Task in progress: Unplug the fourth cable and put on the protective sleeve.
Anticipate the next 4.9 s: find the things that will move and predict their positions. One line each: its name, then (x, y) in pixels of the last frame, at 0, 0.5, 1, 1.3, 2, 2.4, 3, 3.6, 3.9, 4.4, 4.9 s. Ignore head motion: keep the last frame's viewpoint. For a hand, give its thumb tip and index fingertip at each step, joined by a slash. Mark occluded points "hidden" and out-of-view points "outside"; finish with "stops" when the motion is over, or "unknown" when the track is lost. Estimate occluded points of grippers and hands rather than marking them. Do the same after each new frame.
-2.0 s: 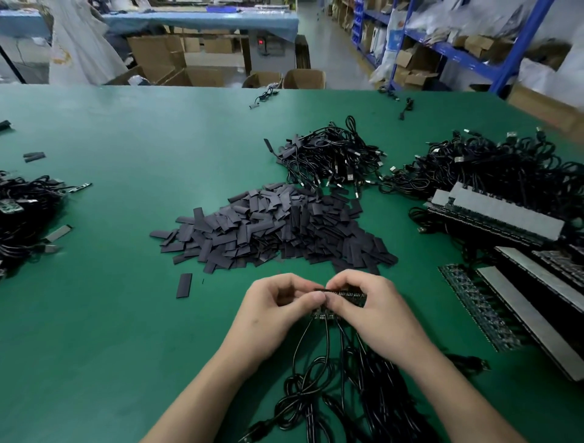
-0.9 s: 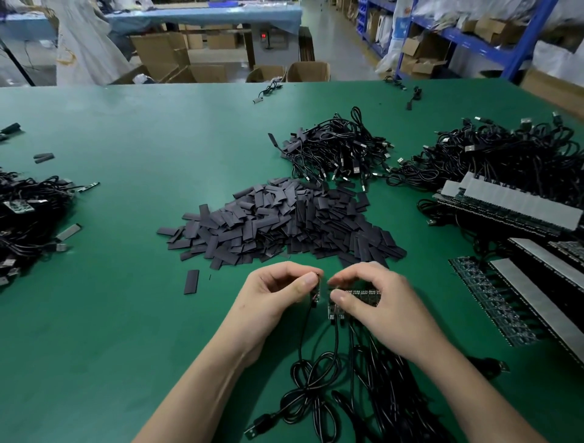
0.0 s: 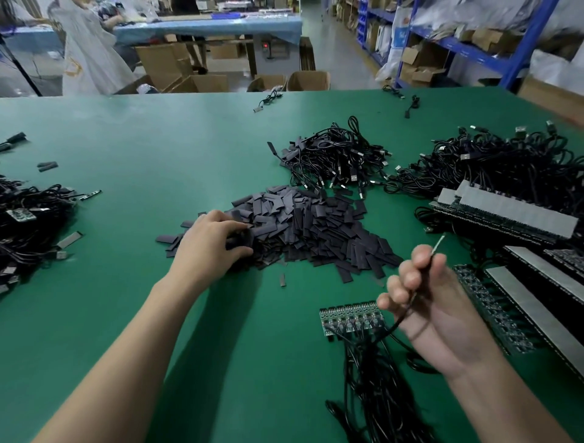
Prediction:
black USB cable with small board: (415, 294) (416, 309) (343, 292) (350, 294) (341, 276) (332, 298) (328, 308) (326, 309) (328, 310) (330, 310) (348, 315)
flat black protective sleeve: (239, 239) (263, 260) (318, 293) (323, 304) (307, 289) (308, 293) (314, 303) (309, 306) (311, 305) (314, 308) (316, 308)
left hand: (251, 249)/(245, 224) (293, 282)/(294, 248) (322, 314)/(327, 276) (329, 322)/(336, 281) (311, 298)/(315, 280) (310, 299)/(315, 284) (315, 300)/(318, 292) (312, 306)/(318, 294) (313, 309)/(320, 295) (316, 311)/(321, 297) (321, 311)/(327, 299)
right hand: (442, 265)/(413, 267) (412, 251)/(394, 273) (332, 292)/(330, 299) (331, 295)/(327, 285) (351, 282)/(347, 304) (333, 299)/(353, 323) (329, 309)/(343, 329) (329, 310)/(341, 328) (331, 313)/(347, 334) (333, 311)/(349, 331) (330, 314)/(338, 331)

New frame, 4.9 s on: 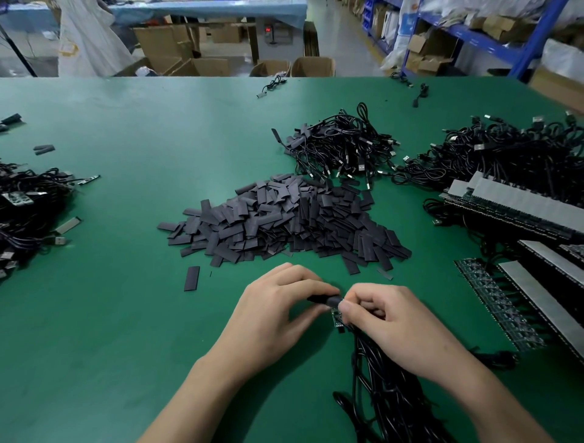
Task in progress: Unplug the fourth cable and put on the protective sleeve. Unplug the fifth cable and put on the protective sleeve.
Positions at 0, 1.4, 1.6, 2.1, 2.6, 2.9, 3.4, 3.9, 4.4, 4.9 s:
green circuit board strip with cables: (339, 320) (339, 320) (339, 320) (339, 320) (339, 320) (339, 320) (354, 306) (356, 299) (368, 302) (364, 306)
black USB cable with small board: (360, 308) (379, 306) (378, 305) (379, 303) (337, 303) (380, 307) (371, 137) (343, 132) hidden hidden
flat black protective sleeve: (327, 301) (335, 283) (337, 284) (336, 278) (310, 262) (325, 220) (350, 92) (325, 109) stops
left hand: (328, 303)/(335, 291) (326, 290)/(324, 260) (320, 281)/(328, 256) (323, 277)/(327, 256) (299, 262)/(301, 249) (311, 267)/(303, 237) (350, 334)/(341, 295) (341, 304)/(338, 294) (347, 301)/(342, 300) (341, 300)/(340, 305)
right hand: (338, 306)/(346, 324) (343, 298)/(343, 313) (339, 300)/(343, 315) (339, 294)/(343, 311) (343, 321)/(339, 310) (361, 284)/(358, 284) (369, 116)/(369, 121) (346, 247)/(338, 248) (347, 303)/(346, 295) (343, 303)/(342, 300)

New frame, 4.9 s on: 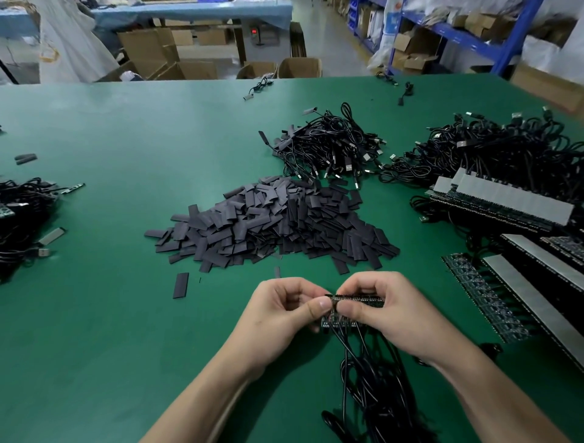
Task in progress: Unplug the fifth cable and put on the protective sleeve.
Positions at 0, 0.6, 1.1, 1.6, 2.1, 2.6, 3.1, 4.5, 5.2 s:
green circuit board strip with cables: (351, 306) (351, 320) stops
black USB cable with small board: (351, 359) (341, 358) (433, 307) (366, 287) (364, 295) (362, 299) (362, 310) (370, 309) (371, 307)
flat black protective sleeve: hidden hidden hidden (249, 223) (306, 277) (311, 289) (310, 300) (316, 300) (323, 283)
left hand: (330, 301)/(329, 305) (317, 291)/(316, 290) (264, 221)/(258, 203) (268, 227)/(264, 216) (309, 289)/(312, 275) (316, 298)/(315, 285) (319, 306)/(319, 292) (321, 302)/(323, 290) (310, 286)/(308, 273)
right hand: (333, 304)/(331, 301) (338, 299)/(331, 290) (411, 258)/(404, 289) (340, 282)/(347, 309) (342, 285)/(361, 313) (338, 291)/(355, 317) (333, 303)/(352, 327) (334, 304)/(341, 315) (334, 296)/(335, 306)

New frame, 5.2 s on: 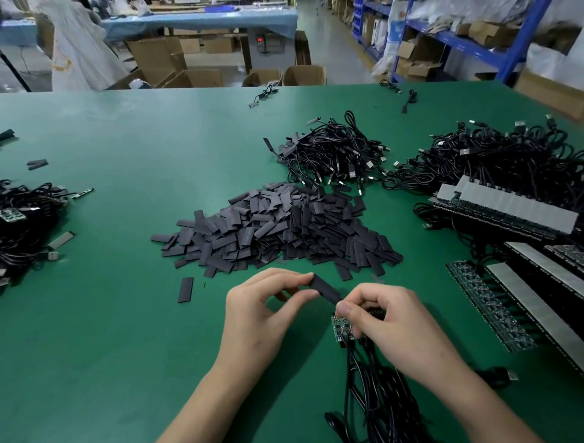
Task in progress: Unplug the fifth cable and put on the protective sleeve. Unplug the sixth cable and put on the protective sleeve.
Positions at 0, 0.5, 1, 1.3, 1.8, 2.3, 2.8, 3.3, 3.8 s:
green circuit board strip with cables: (343, 329) (343, 329) (343, 329) (343, 329) (343, 329) (354, 321) (363, 323) (370, 318) hidden
black USB cable with small board: (374, 313) (369, 317) (345, 293) (373, 200) (341, 137) hidden hidden hidden hidden
black USB cable with small board: hidden hidden hidden hidden hidden (349, 382) (345, 381) (346, 376) (368, 337)
flat black protective sleeve: (326, 290) (328, 293) (297, 263) (324, 174) (308, 126) hidden hidden hidden hidden
left hand: (313, 292)/(312, 279) (324, 292)/(319, 282) (279, 264)/(282, 255) (286, 264)/(291, 252) (342, 318)/(329, 288) (347, 342)/(333, 316) (338, 315)/(339, 322) (334, 306)/(336, 311) (287, 245)/(288, 241)
right hand: (337, 302)/(338, 312) (330, 312)/(339, 330) (344, 298)/(349, 316) (371, 200)/(371, 219) (350, 126)/(356, 121) (343, 322)/(344, 316) (340, 322)/(339, 320) (342, 317)/(346, 319) (329, 324)/(322, 341)

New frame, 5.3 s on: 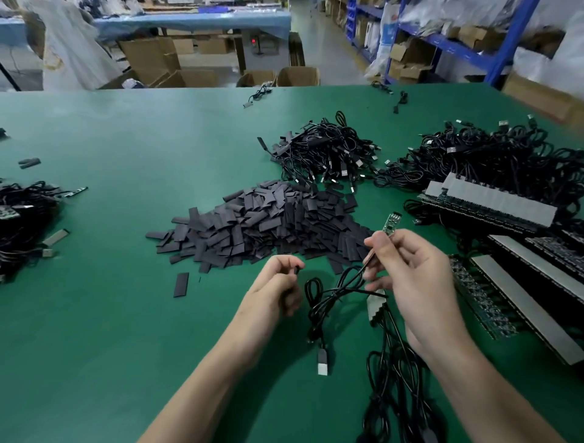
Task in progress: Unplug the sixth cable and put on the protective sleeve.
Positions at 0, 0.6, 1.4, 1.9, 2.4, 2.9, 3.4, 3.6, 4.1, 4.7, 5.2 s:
black USB cable with small board: (367, 265) (357, 281) (341, 287) (340, 285) (343, 276) (337, 289) (334, 295) (334, 299) (360, 304) (371, 308) (372, 308)
black USB cable with small board: (317, 306) (300, 314) (286, 315) (303, 329) (297, 323) (294, 321) (299, 320) stops
flat black protective sleeve: (296, 270) (294, 279) (292, 290) (313, 291) (312, 282) (311, 285) (313, 291) (314, 294) (319, 302) stops
left hand: (294, 283)/(304, 275) (315, 281)/(309, 309) (290, 282)/(304, 278) (328, 296)/(328, 283) (316, 289)/(316, 274) (315, 289)/(316, 278) (317, 296)/(316, 285) (316, 298)/(316, 286) (325, 307)/(325, 294) (323, 305)/(321, 292) (322, 304)/(320, 291)
right hand: (375, 236)/(366, 250) (345, 280)/(337, 285) (338, 289)/(349, 316) (332, 292)/(330, 305) (343, 274)/(348, 302) (341, 288)/(355, 313) (338, 296)/(353, 318) (337, 298)/(357, 317) (336, 302)/(339, 321) (339, 302)/(340, 315) (338, 304)/(335, 318)

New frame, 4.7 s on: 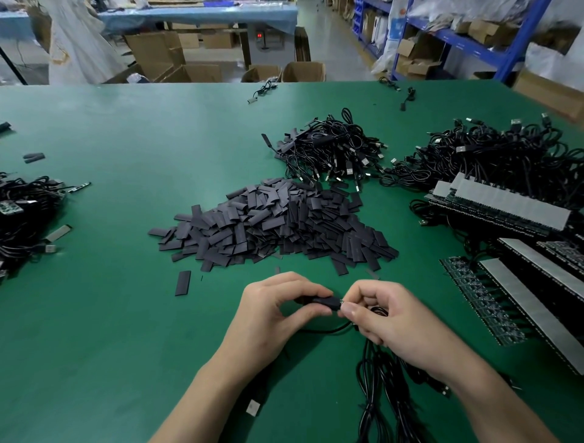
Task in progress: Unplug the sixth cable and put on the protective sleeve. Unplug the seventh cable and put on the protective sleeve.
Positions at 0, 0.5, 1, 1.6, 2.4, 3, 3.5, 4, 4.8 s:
black USB cable with small board: (376, 311) (377, 312) (378, 313) (379, 315) (378, 311) (374, 310) (343, 297) (370, 150) (346, 175)
black USB cable with small board: (306, 332) (306, 332) (306, 332) (306, 332) (306, 332) (306, 332) (306, 332) (271, 319) (291, 387)
flat black protective sleeve: (323, 302) (324, 305) (324, 308) (324, 311) (331, 289) (333, 285) (301, 265) (333, 132) hidden
left hand: (327, 307)/(325, 293) (326, 306)/(324, 293) (332, 309)/(328, 295) (334, 309)/(332, 300) (320, 290)/(321, 271) (318, 282)/(320, 275) (285, 261)/(289, 259) (327, 314)/(303, 306) (334, 312)/(335, 330)
right hand: (343, 305)/(344, 317) (342, 307)/(338, 321) (340, 311)/(339, 323) (337, 314)/(341, 328) (334, 300)/(344, 319) (337, 297)/(342, 316) (339, 308)/(336, 295) (369, 152)/(364, 153) (351, 323)/(356, 300)

